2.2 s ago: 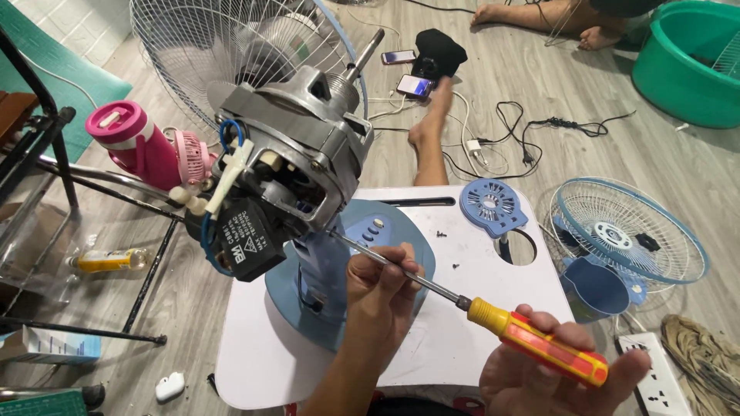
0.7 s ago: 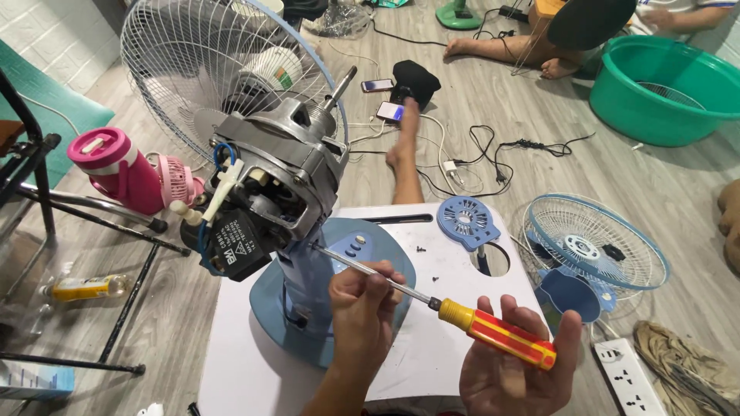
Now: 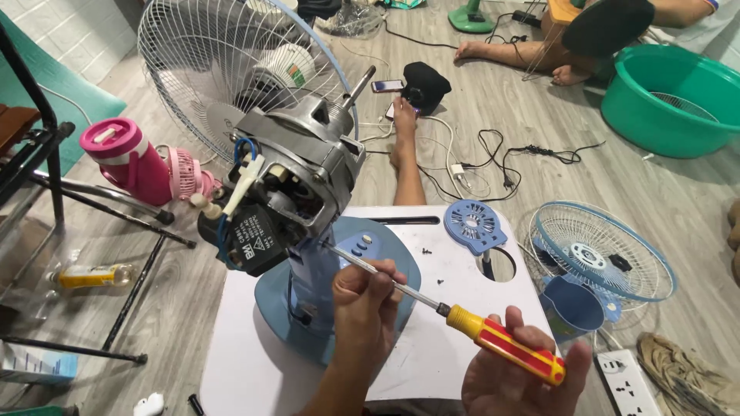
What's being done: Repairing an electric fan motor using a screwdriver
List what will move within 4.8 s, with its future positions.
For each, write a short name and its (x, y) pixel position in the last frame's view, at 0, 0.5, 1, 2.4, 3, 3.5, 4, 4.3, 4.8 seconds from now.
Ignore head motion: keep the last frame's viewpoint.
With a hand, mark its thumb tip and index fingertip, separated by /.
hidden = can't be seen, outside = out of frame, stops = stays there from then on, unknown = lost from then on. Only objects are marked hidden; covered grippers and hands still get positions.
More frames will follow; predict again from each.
left hand: (386, 278)/(389, 271) (391, 287)/(401, 266) (392, 290)/(401, 271) (370, 276)/(387, 262) (374, 278)/(391, 270) stops
right hand: (535, 382)/(579, 352) (504, 364)/(589, 339) (522, 381)/(599, 359) (539, 380)/(590, 357) (537, 406)/(594, 378) (547, 402)/(599, 382) (515, 386)/(586, 372) (556, 373)/(592, 343) (518, 387)/(592, 354)

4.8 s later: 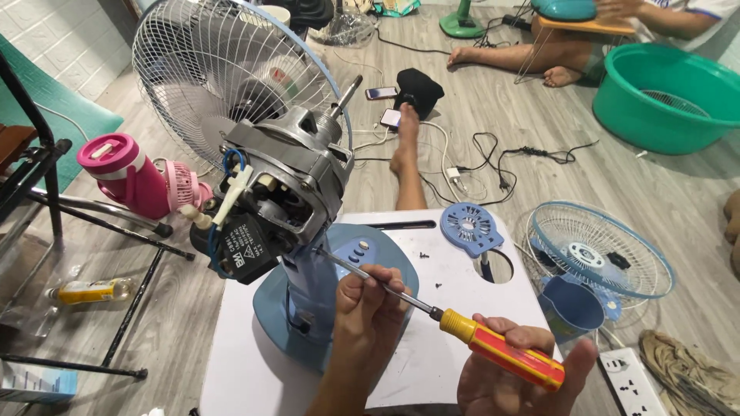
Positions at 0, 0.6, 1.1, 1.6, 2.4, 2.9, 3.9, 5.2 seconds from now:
left hand: (371, 280)/(387, 276) (372, 279)/(386, 276) (367, 280)/(387, 258) (374, 283)/(391, 268) (381, 282)/(393, 274) (376, 279)/(392, 273) (384, 291)/(396, 278) (372, 276)/(381, 271)
right hand: (514, 382)/(587, 347) (522, 390)/(581, 361) (516, 383)/(581, 353) (525, 377)/(596, 356) (520, 377)/(564, 348) (509, 375)/(581, 358) (560, 394)/(594, 356) (517, 377)/(586, 363)

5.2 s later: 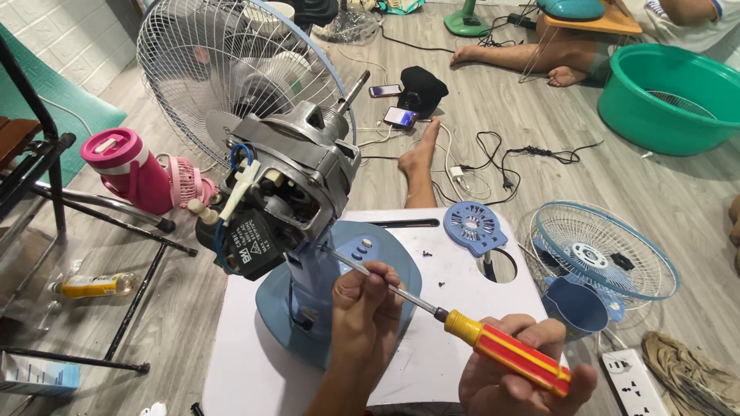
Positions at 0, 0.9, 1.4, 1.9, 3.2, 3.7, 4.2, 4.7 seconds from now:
red and yellow screwdriver: (460, 325) (459, 329) (458, 326) (454, 328) (466, 323) (465, 337) (456, 341) (459, 341)
left hand: (376, 276)/(385, 272) (379, 281)/(399, 267) (372, 281)/(395, 273) (381, 289)/(396, 284) (381, 284)/(391, 259) (381, 287)/(397, 262) (376, 287)/(390, 277) (380, 289)/(388, 282)
right hand: (520, 380)/(590, 368) (520, 387)/(590, 372) (564, 376)/(548, 349) (542, 387)/(559, 358) (555, 381)/(604, 360) (542, 385)/(552, 364) (516, 393)/(544, 377) (533, 385)/(575, 367)

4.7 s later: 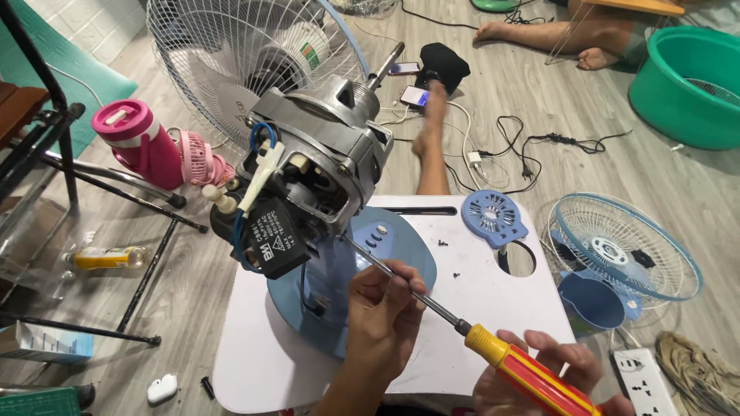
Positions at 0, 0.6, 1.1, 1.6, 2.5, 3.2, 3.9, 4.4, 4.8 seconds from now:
red and yellow screwdriver: (481, 340) (486, 323) (491, 319) (489, 319) (480, 328) (491, 310) (484, 319) (488, 322) (484, 331)
left hand: (400, 283)/(409, 276) (439, 307)/(473, 284) (452, 307)/(453, 300) (319, 302)/(316, 296) (342, 257)/(339, 223) (345, 260)/(343, 231) (342, 258)/(341, 235) (378, 312)/(380, 304) (429, 305)/(441, 274)
right hand: (556, 389)/(605, 374) (555, 391)/(643, 383) (562, 377)/(657, 359) (571, 379)/(636, 349) (500, 374)/(489, 292) (514, 350)/(482, 302) (501, 349)/(495, 304) (519, 346)/(499, 326) (501, 381)/(538, 382)

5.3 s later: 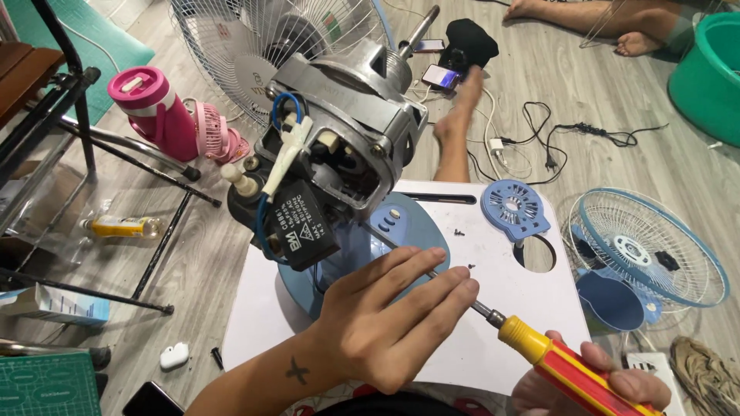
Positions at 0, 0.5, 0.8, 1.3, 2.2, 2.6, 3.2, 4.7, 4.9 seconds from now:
red and yellow screwdriver: (515, 332) (516, 331) (525, 328) (520, 325) (514, 330) (517, 331) (521, 321) (525, 311) (524, 313)
left hand: (464, 297)/(469, 281) (454, 285)/(471, 255) (457, 287)/(467, 269) (456, 282)/(464, 269) (462, 292)/(469, 275) (465, 299)/(477, 273) (464, 298)/(483, 253) (465, 290)/(474, 271) (465, 291)/(487, 258)
right hand: (617, 385)/(591, 346) (634, 414)/(625, 374) (617, 390)/(648, 364) (625, 381)/(602, 374) (629, 398)/(625, 374) (594, 381)/(638, 356) (640, 389)/(627, 351) (622, 387)/(722, 369) (646, 374)/(681, 347)

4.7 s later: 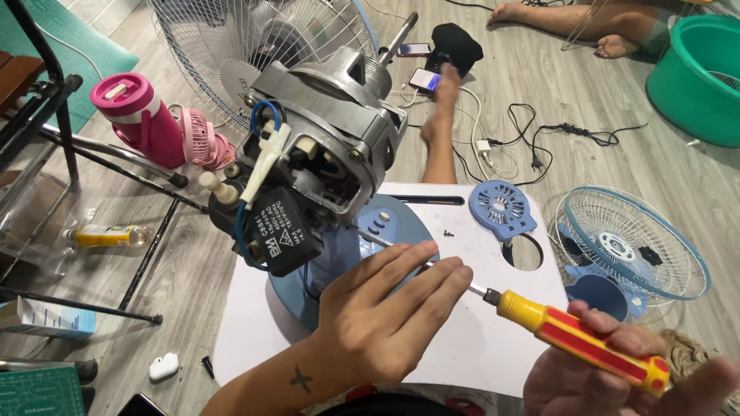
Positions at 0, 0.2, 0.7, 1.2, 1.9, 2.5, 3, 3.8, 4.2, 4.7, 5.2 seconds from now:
red and yellow screwdriver: (515, 307) (514, 310) (514, 312) (506, 329) (502, 336) (498, 339) (508, 323) (504, 327) (506, 332) (501, 333) (500, 329)
left hand: (455, 288)/(463, 269) (455, 289)/(476, 255) (458, 289)/(469, 273) (457, 295)/(468, 271) (462, 306)/(474, 288) (451, 305)/(467, 278) (438, 307)/(437, 295) (527, 412)/(531, 301) (522, 383)/(522, 305) (525, 387)/(524, 331) (520, 372)/(513, 285)
right hand: (612, 380)/(706, 359) (634, 366)/(667, 339) (628, 390)/(685, 365) (579, 392)/(644, 353) (559, 367)/(592, 340) (572, 390)/(580, 362) (615, 357)/(559, 366) (575, 408)/(641, 383) (594, 396)/(628, 374) (573, 382)/(599, 356) (610, 398)/(592, 350)

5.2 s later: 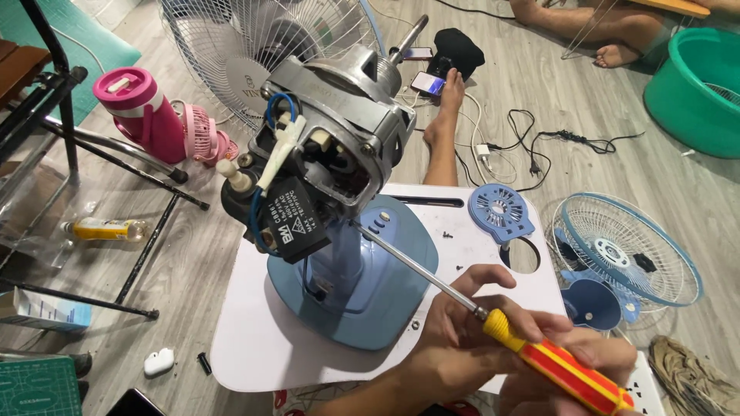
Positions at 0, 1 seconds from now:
left hand: (517, 367)/(511, 283) (330, 250)/(307, 232)
right hand: (604, 395)/(588, 348) (538, 368)/(628, 361)

